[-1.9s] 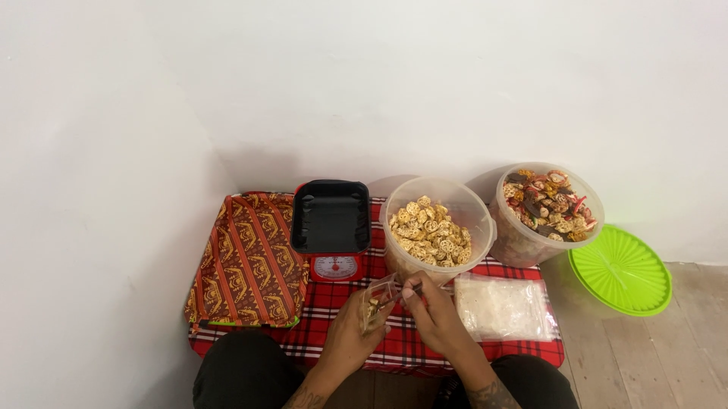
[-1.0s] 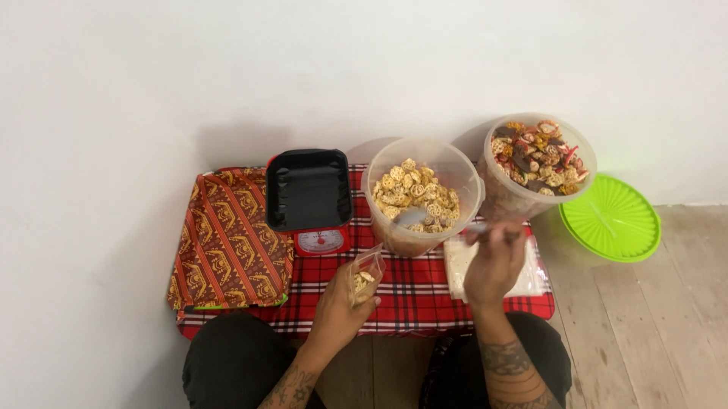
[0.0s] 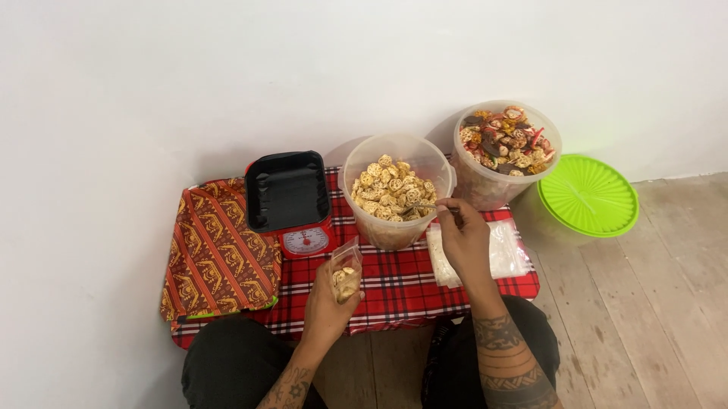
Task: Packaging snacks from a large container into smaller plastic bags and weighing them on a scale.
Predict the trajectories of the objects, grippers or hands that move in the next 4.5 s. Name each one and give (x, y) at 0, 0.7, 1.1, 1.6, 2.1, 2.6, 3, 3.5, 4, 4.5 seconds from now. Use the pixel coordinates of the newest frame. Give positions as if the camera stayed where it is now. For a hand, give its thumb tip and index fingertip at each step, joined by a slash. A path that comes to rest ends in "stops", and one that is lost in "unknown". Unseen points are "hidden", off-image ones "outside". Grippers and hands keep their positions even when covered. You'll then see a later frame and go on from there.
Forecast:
small clear plastic bag of snacks: (346, 274) (345, 288) (353, 294) (334, 303) (317, 246) (279, 165) (280, 174) (279, 182) stops
left hand: (359, 295)/(337, 259) (360, 308)/(344, 273) (361, 311)/(347, 279) (337, 336)/(319, 281) (306, 291)/(292, 257) (293, 222)/(260, 183) (294, 219)/(282, 195) (252, 270)/(228, 241) (299, 343)/(276, 316) (342, 359)/(324, 321)
right hand: (441, 212)/(437, 205) (426, 267)/(441, 240) (380, 329)/(370, 296) (359, 339)/(348, 300) (333, 287)/(329, 252) (275, 199)/(296, 177) (299, 199)/(309, 181) (402, 242)/(409, 232) (412, 316)/(421, 303) (384, 320)/(394, 298)

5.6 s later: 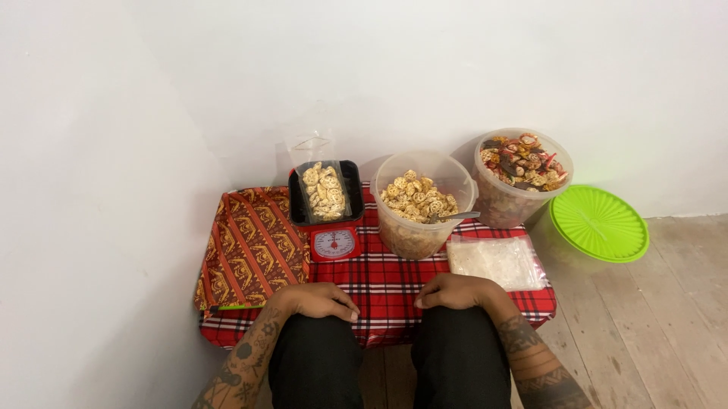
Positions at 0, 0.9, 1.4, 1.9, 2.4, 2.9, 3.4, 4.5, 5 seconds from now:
small clear plastic bag of snacks: (322, 184) (322, 184) (322, 184) (312, 173) (320, 172) (320, 157) (384, 190) (386, 208) (381, 209)
left hand: (359, 317)/(353, 314) (351, 300)/(364, 303) (345, 288)/(354, 287) (340, 171)/(322, 166) (335, 175)/(317, 174) (344, 188)/(320, 169) (359, 201)/(339, 182) (358, 203)/(367, 211) (355, 197)/(360, 199)
right hand: (420, 301)/(417, 304) (422, 275)/(416, 289) (418, 269)/(418, 287) (338, 192)/(336, 178) (325, 189)/(330, 175) (344, 166)/(342, 150) (405, 187)/(399, 182) (407, 202)/(406, 209) (398, 197)/(396, 201)

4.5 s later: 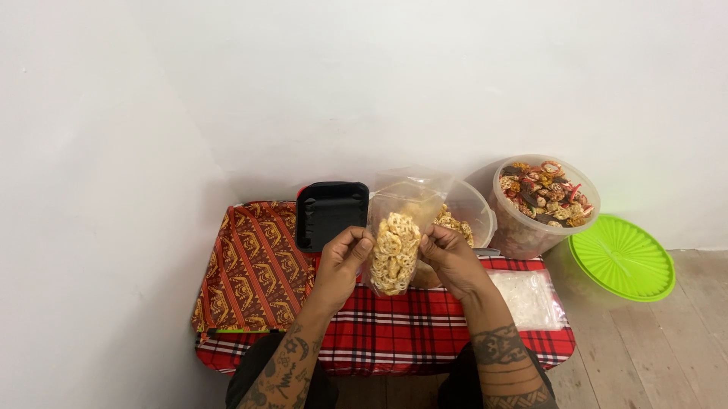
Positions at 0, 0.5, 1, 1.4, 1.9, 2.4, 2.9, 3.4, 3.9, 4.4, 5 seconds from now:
small clear plastic bag of snacks: (397, 239) (391, 240) (393, 252) (397, 254) (393, 265) (390, 267) (393, 273) (403, 289) (395, 295) (389, 298) (389, 289)
left hand: (369, 238)/(377, 246) (365, 232)/(370, 232) (365, 233)/(372, 238) (367, 232)/(374, 234) (368, 237)/(374, 242) (359, 231)/(364, 234) (362, 234)/(366, 235) (365, 241)/(369, 251) (367, 250)/(370, 260) stops
right hand: (420, 235)/(417, 241) (410, 231)/(408, 235) (420, 231)/(414, 234) (420, 224)/(416, 226) (423, 229)/(418, 237) (414, 228)/(410, 230) (418, 228)/(415, 233) (426, 239)/(426, 243) (418, 250)/(418, 254) (420, 259)/(418, 267) (420, 248)/(417, 249)

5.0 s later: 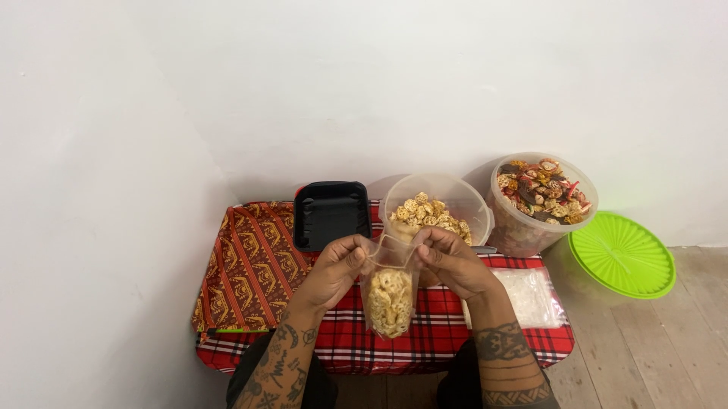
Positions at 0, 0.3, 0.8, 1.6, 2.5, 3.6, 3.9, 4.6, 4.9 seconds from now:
small clear plastic bag of snacks: (390, 289) (387, 293) (395, 300) (393, 279) (389, 288) (392, 297) (377, 290) (357, 276) (356, 276)
metal spoon: (479, 250) (479, 250) (479, 250) (448, 233) (460, 212) (458, 202) (454, 204) (449, 199) (434, 207)
left hand: (363, 250)/(367, 258) (365, 249)/(369, 259) (374, 257)/(375, 266) (410, 267)/(396, 232) (375, 240)/(396, 240) (395, 263)/(405, 260) (376, 253)/(390, 254) (345, 241)/(361, 237) (347, 241)/(362, 237)
right hand: (421, 247)/(418, 248) (421, 249)/(420, 252) (418, 263)/(416, 265) (450, 208)/(450, 208) (485, 217)/(496, 206) (467, 210)/(462, 202) (461, 212)/(460, 205) (458, 210)/(457, 204) (439, 219)/(437, 213)

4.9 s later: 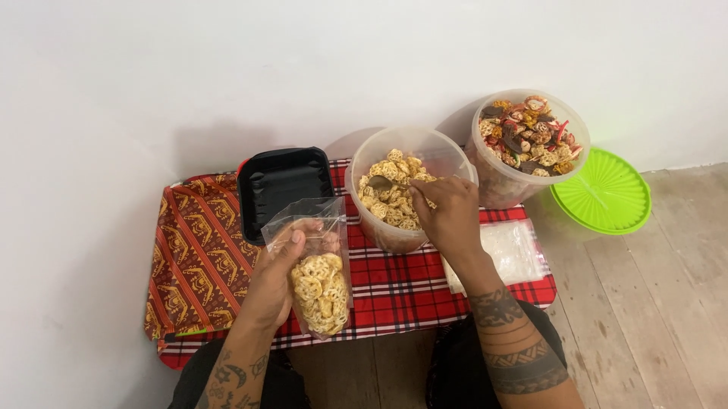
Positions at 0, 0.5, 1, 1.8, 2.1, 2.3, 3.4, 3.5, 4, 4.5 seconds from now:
small clear plastic bag of snacks: (315, 273) (319, 276) (329, 280) (329, 277) (329, 278) (330, 278) (335, 293) (339, 298) (346, 299) (342, 285)
metal spoon: (402, 185) (398, 188) (397, 190) (397, 185) (399, 182) (403, 183) (417, 187) (416, 189) (401, 215) (374, 232)
left hand: (299, 234)/(319, 224) (309, 233)/(326, 225) (326, 240)/(337, 230) (328, 239)/(339, 229) (329, 240)/(340, 229) (329, 240)/(340, 229) (338, 244)/(351, 242) (339, 243)/(356, 249) (354, 245)/(365, 251) (363, 255)/(358, 242)
right hand: (410, 191)/(408, 184) (405, 200)/(400, 198) (409, 196)/(401, 189) (412, 193)/(405, 186) (411, 190)/(406, 181) (414, 189)/(412, 182) (458, 174)/(451, 166) (461, 173)/(453, 165) (436, 190)/(432, 185) (404, 222)/(398, 214)

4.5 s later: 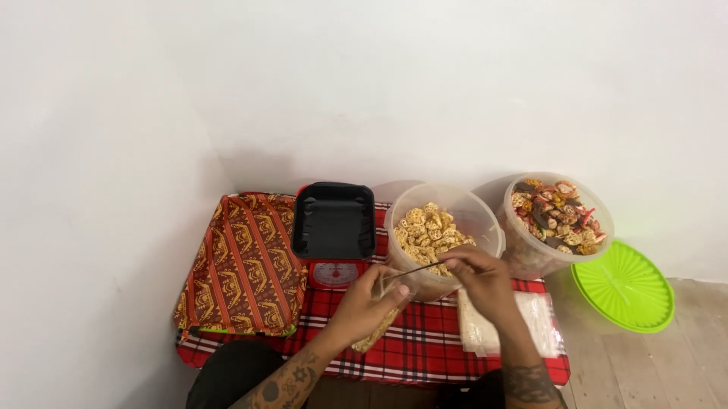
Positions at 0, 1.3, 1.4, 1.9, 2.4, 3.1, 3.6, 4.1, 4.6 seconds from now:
small clear plastic bag of snacks: (379, 312) (393, 301) (392, 301) (387, 306) stops
metal spoon: (416, 269) (412, 287) (409, 285) (406, 282) (414, 280) (417, 287) (400, 305) (399, 302) (409, 296)
left hand: (405, 287)/(398, 276) (394, 323)/(383, 284) (393, 325)/(384, 289) (380, 334)/(380, 291) (378, 334)/(381, 291) (378, 340)/(379, 303) (375, 343)/(382, 305) (374, 346)/(378, 306) (383, 344)/(380, 302)
right hand: (446, 265)/(441, 258) (426, 270)/(418, 278) (423, 272)/(416, 273) (431, 273)/(424, 272) (441, 267)/(436, 267) (416, 279)/(417, 284) (403, 290)/(410, 296) (407, 289)/(412, 291) (404, 297)/(407, 296)

